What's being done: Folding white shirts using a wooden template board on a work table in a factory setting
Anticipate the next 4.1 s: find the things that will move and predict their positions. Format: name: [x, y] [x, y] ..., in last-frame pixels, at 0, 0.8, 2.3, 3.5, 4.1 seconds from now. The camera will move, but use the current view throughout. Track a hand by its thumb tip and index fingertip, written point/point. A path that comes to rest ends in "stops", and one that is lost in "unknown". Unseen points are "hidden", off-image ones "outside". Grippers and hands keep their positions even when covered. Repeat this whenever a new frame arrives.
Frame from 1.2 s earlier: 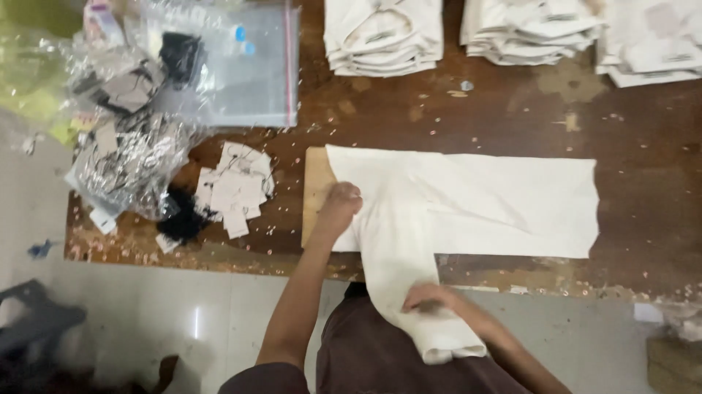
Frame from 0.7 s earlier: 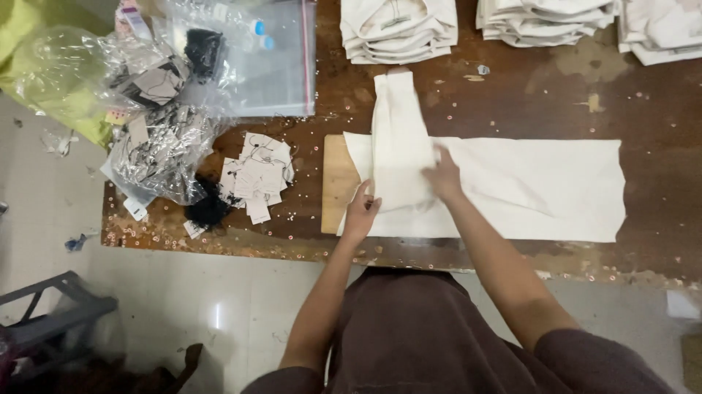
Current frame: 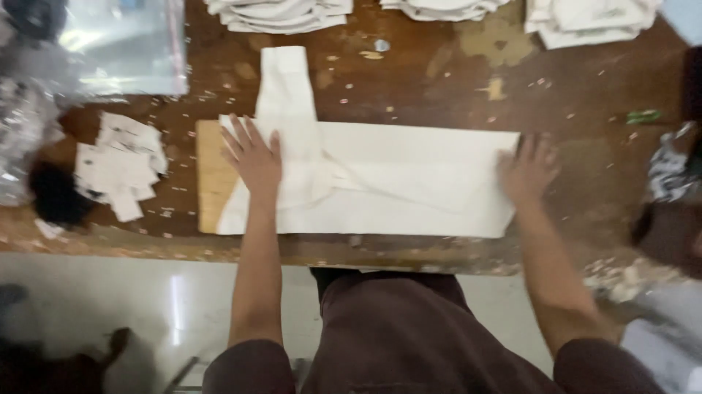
white long-sleeved shirt: [362, 178] [336, 182] [261, 196] [251, 175] [205, 152]
wooden template board: [213, 175] [213, 175] [347, 183] [453, 130] [453, 130]
left hand: [283, 136]/[254, 120] [409, 230]/[408, 226] [300, 267]/[294, 256] [245, 224]/[250, 226] [121, 159]/[91, 155]
right hand: [499, 154]/[526, 138] [461, 188]/[440, 177] [301, 159]/[287, 161] [273, 197]/[267, 174] [198, 186]/[200, 155]

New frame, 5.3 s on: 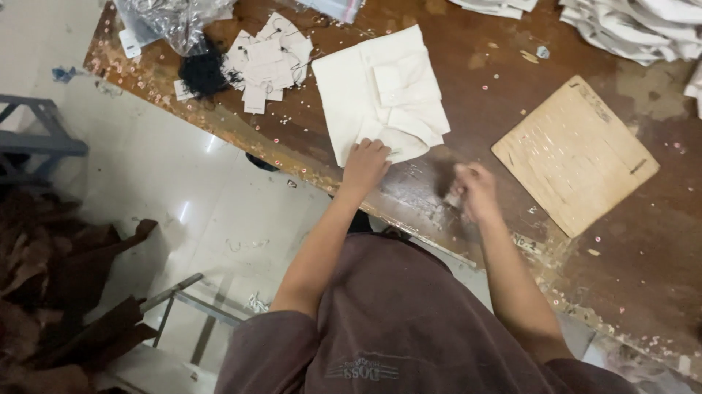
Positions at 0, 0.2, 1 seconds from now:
paper hang tag with black string: [453, 197] [468, 205] [436, 195]
right hand: [457, 168]/[456, 174] [423, 177]/[424, 173] [401, 170]/[398, 166]

